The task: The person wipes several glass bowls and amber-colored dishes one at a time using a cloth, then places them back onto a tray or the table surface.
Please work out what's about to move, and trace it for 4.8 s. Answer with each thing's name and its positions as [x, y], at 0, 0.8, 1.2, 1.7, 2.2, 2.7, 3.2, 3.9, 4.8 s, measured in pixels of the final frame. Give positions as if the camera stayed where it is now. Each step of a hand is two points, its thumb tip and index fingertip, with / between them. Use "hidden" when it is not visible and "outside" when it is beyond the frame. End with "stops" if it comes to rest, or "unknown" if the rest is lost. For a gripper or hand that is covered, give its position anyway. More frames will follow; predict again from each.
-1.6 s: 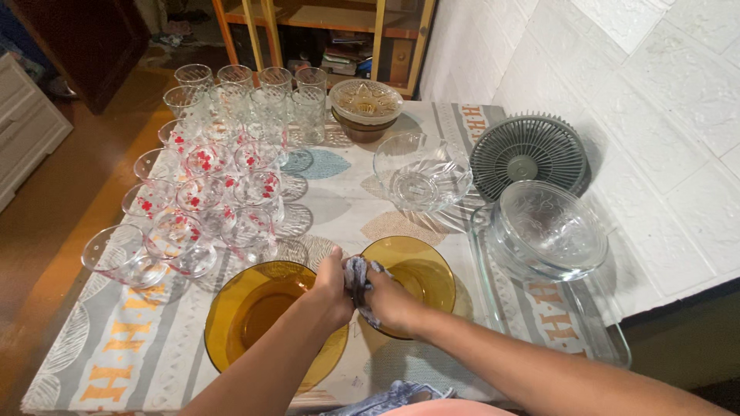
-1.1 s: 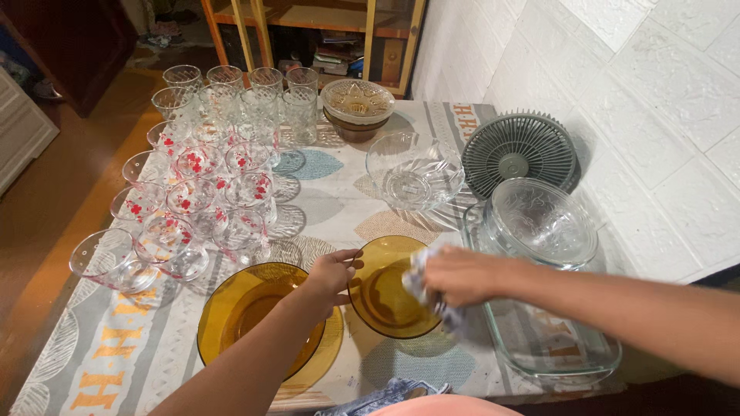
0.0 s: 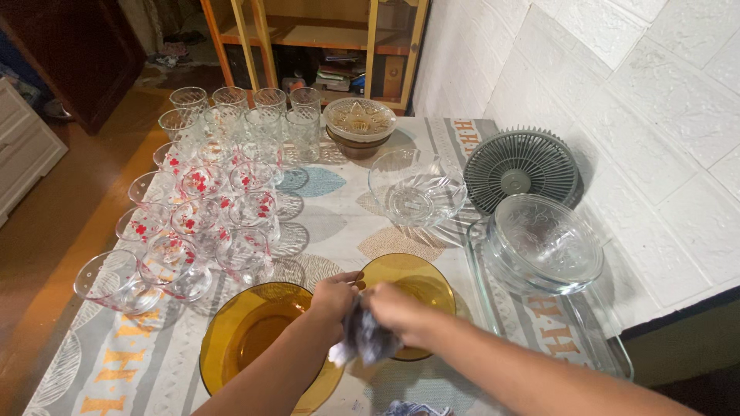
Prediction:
blue and white cloth: [365, 335] [404, 305] [415, 309] [376, 277] [369, 282] [437, 353] [396, 266] [390, 322] [372, 357]
left hand: [355, 287]/[365, 273] [362, 283]/[372, 272] [361, 280]/[371, 269] [354, 263]/[363, 274] [357, 260]/[362, 278] [368, 283]/[372, 277] [371, 286]/[369, 274] [371, 275]/[376, 290] [350, 277]/[372, 281]
right hand: [360, 306]/[354, 314] [406, 338]/[406, 341] [417, 334]/[401, 309] [392, 262]/[379, 264] [368, 272]/[354, 275] [439, 347]/[422, 346] [415, 286]/[390, 288] [401, 316]/[399, 318] [391, 362]/[366, 347]

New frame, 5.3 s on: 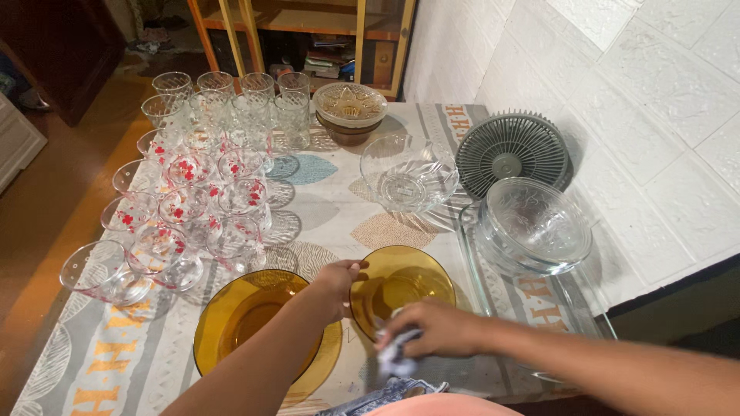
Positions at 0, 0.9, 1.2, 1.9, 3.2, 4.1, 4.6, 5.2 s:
amber glass bowl: [402, 297] [404, 298] [402, 302] [400, 295] [403, 298] [400, 300] [403, 300] [412, 225]
blue and white cloth: [397, 351] [388, 323] [378, 322] [381, 313] [385, 310] [406, 329] [390, 327] [477, 226]
left hand: [355, 263]/[371, 264] [355, 263]/[370, 258] [352, 262]/[371, 258] [351, 256]/[368, 255] [353, 263]/[374, 258] [352, 264]/[373, 260] [351, 266]/[372, 260] [379, 153]/[403, 191]
right hand: [408, 347]/[382, 339] [393, 330]/[390, 317] [375, 317]/[363, 306] [393, 322]/[366, 308] [397, 311]/[379, 301] [414, 321]/[401, 324] [397, 378]/[376, 311] [456, 226]/[429, 202]

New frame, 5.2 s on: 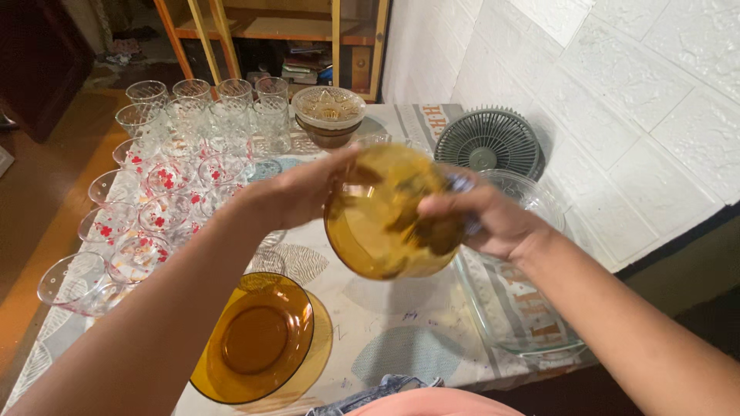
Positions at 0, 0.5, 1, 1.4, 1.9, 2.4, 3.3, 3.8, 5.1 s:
amber glass bowl: [393, 211] [394, 205] [380, 186] [368, 180] [366, 184] [367, 150] [381, 184] [366, 158] [373, 179]
blue and white cloth: [451, 206] [450, 143] [385, 132] [396, 127] [386, 129] [418, 175] [383, 128] [389, 132] [368, 129]
left hand: [358, 146]/[383, 183] [333, 155]/[349, 165] [358, 116]/[379, 133] [352, 107]/[372, 127] [354, 117]/[374, 133] [303, 151]/[329, 133] [342, 142]/[362, 157] [315, 147]/[331, 144] [341, 124]/[359, 138]
right hand: [432, 205]/[407, 187] [441, 144]/[436, 137] [365, 147]/[367, 135] [378, 125]/[378, 120] [366, 126]/[369, 122] [428, 151]/[421, 149] [375, 123]/[373, 129] [392, 133]/[387, 123] [348, 146]/[349, 130]

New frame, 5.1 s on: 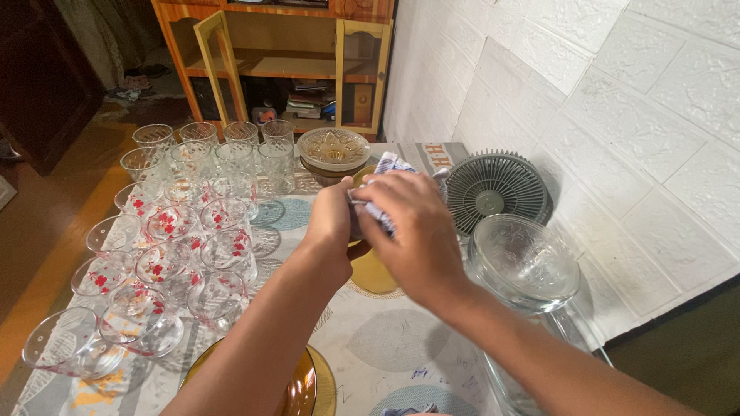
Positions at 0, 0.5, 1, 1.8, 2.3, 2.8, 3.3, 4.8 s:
amber glass bowl: [382, 237] [377, 254] [382, 242] [409, 258] [406, 255] [400, 236] [403, 280] [385, 261]
blue and white cloth: [379, 194] [400, 191] [454, 224] [464, 238] [470, 237] [475, 248] [455, 237] [473, 289]
left hand: [349, 180]/[367, 194] [372, 154]/[378, 216] [343, 164]/[354, 206] [357, 201]/[372, 219] [350, 189]/[358, 210] [337, 233]/[357, 236] [387, 192]/[372, 235] [348, 264]/[345, 242]
right hand: [358, 212]/[358, 195] [387, 168]/[381, 188] [431, 174]/[406, 209] [449, 201]/[429, 218] [458, 195]/[428, 220] [472, 194]/[434, 220] [436, 205]/[421, 223] [441, 243]/[456, 252]

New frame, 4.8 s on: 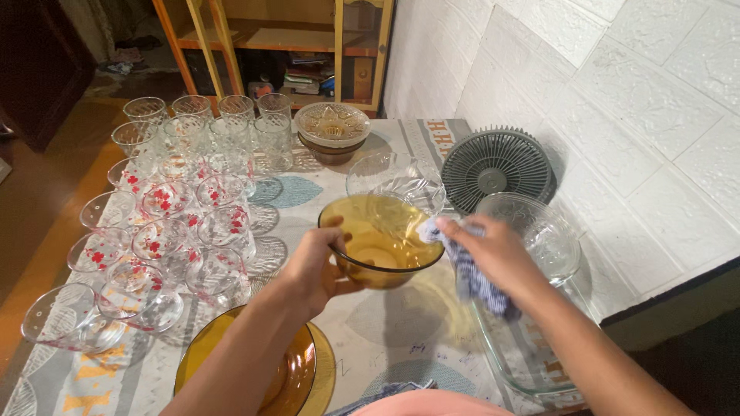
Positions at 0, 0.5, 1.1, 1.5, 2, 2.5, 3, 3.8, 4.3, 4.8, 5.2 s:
amber glass bowl: [383, 239] [389, 201] [394, 189] stops
dark amber glass plate: [245, 367] [245, 367] [245, 367] [245, 367] [245, 367] [245, 367] [270, 369] [385, 339] stops
blue and white cloth: [472, 268] [452, 253] [421, 223] [423, 222] [425, 207] [365, 335] [342, 374] [459, 356] [375, 301] [342, 353] [346, 342]
left hand: [346, 242]/[343, 220] [370, 209]/[333, 205] [345, 235]/[346, 236] [341, 241]/[342, 243] [332, 254]/[335, 256] [285, 284]/[292, 282] [210, 362]/[217, 359] [362, 307]/[345, 290] [324, 310]/[338, 308] [322, 323]/[337, 309] [322, 324]/[336, 311]
right hand: [441, 221]/[456, 231] [435, 220]/[429, 231] [415, 197]/[411, 204] [409, 202]/[409, 208] [420, 178]/[422, 188] [334, 315]/[338, 322] [318, 368]/[316, 360] [434, 340]/[436, 338] [372, 302]/[388, 276] [364, 385]/[336, 353] [364, 366]/[343, 345]

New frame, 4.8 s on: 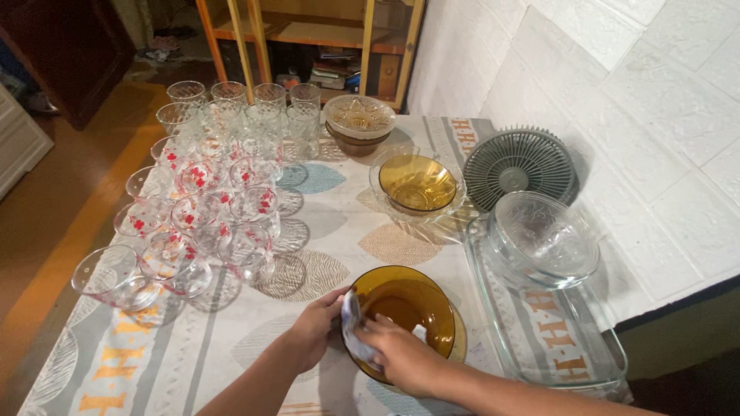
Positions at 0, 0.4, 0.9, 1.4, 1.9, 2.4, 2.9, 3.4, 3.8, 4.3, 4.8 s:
blue and white cloth: [360, 329] [364, 320] [382, 306] [368, 323] [389, 316] [384, 302] [384, 343] [351, 337] [358, 350] [427, 282] [406, 275]
left hand: [342, 301]/[356, 290] [340, 302]/[354, 292] [339, 293]/[353, 286] [339, 295]/[354, 290] [342, 294]/[356, 289] [346, 299]/[358, 293] [342, 295]/[357, 289] [319, 291]/[350, 296] [345, 300]/[354, 292] [347, 296]/[359, 285] [343, 302]/[353, 291]
right hand: [378, 360]/[354, 328] [380, 342]/[361, 322] [399, 335]/[384, 305] [402, 348]/[358, 335] [421, 354]/[390, 329] [405, 327]/[374, 304] [409, 356]/[382, 342] [359, 354]/[342, 324] [361, 361]/[346, 345] [436, 308]/[423, 313] [416, 295]/[385, 285]

